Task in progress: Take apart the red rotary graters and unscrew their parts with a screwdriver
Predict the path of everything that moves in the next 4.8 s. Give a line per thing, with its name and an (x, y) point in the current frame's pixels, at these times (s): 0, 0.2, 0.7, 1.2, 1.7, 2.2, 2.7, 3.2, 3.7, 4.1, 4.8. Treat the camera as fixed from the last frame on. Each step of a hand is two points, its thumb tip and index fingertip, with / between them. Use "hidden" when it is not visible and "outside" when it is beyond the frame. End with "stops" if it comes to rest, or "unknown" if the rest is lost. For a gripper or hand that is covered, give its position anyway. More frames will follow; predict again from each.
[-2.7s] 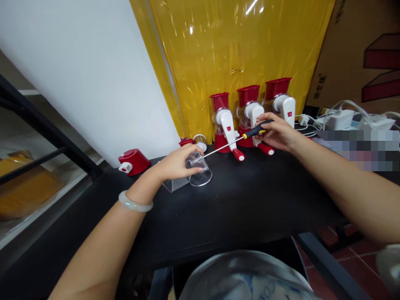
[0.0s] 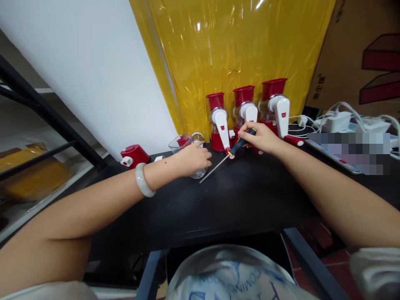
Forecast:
clear plastic grater housing: (189, 156) (190, 161) (188, 162) (185, 158) (140, 122) (141, 128) (132, 127) (136, 126) (134, 125) stops
black and yellow screwdriver: (227, 157) (227, 159) (223, 176) (220, 132) (198, 148) (197, 153) (197, 157) stops
left hand: (199, 168)/(212, 168) (188, 165)/(199, 132) (182, 173)/(185, 148) (185, 166)/(177, 153) (132, 123)/(138, 124) (137, 132)/(136, 133) (132, 132)/(129, 132) (137, 133)/(132, 132) (137, 133)/(131, 131) stops
right hand: (237, 135)/(240, 137) (241, 150)/(238, 145) (255, 170)/(241, 167) (225, 158)/(227, 154) (201, 157)/(206, 163) (202, 164)/(208, 169) (202, 166)/(209, 169) (202, 166)/(209, 169) (201, 167)/(208, 170) (201, 168)/(208, 171) (205, 165)/(205, 168)

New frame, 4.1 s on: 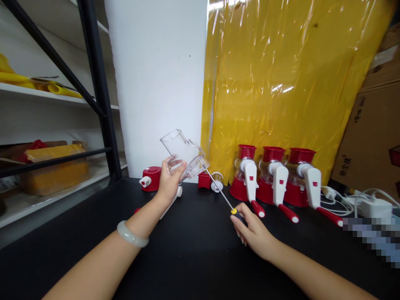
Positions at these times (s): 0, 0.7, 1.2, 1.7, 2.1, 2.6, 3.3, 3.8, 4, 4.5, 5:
clear plastic grater housing: (183, 154) (182, 154) (205, 126) (212, 130) (216, 130) stops
black and yellow screwdriver: (228, 203) (227, 201) (226, 188) (219, 190) (222, 191) stops
left hand: (185, 162)/(177, 157) (183, 162)/(175, 157) (205, 137)/(194, 123) (211, 141)/(201, 120) (216, 143)/(205, 122) stops
right hand: (231, 216)/(236, 221) (236, 213)/(233, 217) (227, 201)/(224, 204) (216, 206)/(221, 204) (220, 211)/(218, 196) (220, 216)/(222, 196) (221, 214)/(224, 194) (223, 213)/(225, 192) (222, 213)/(225, 192) (222, 212)/(226, 192) (225, 210)/(227, 191)

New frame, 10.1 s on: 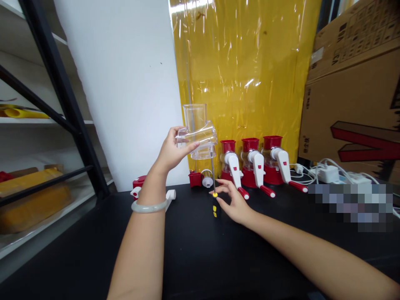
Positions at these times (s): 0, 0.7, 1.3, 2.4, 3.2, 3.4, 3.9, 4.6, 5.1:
right hand: (218, 199)/(218, 181) (216, 200)/(218, 181) (215, 200)/(219, 181) (215, 199)/(213, 192) (216, 199)/(216, 188) (217, 197)/(217, 186) (216, 199)/(218, 182) (217, 199)/(220, 179) (216, 199)/(218, 182)

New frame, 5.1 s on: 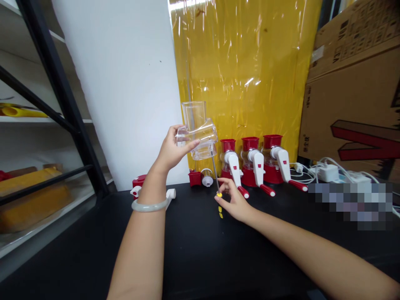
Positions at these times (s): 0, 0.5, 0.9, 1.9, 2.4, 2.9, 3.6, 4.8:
right hand: (216, 198)/(218, 181) (216, 198)/(218, 178) (219, 199)/(218, 180) (218, 201)/(217, 184) (218, 202)/(214, 189) (214, 204)/(214, 190) (214, 200)/(215, 202) (215, 198)/(216, 201)

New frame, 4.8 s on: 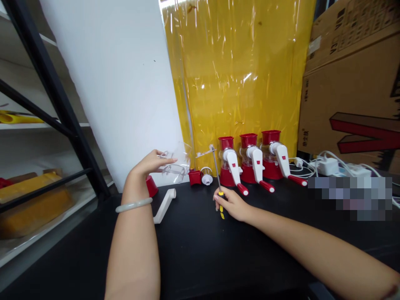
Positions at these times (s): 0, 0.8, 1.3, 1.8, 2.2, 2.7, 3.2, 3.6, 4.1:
clear plastic grater housing: hidden (184, 195) (196, 193) (203, 192) (208, 194) (201, 190) (165, 175) (162, 178) (161, 179)
small clear plastic latch: (205, 152) (204, 153) (207, 151) (209, 151) (215, 148) stops

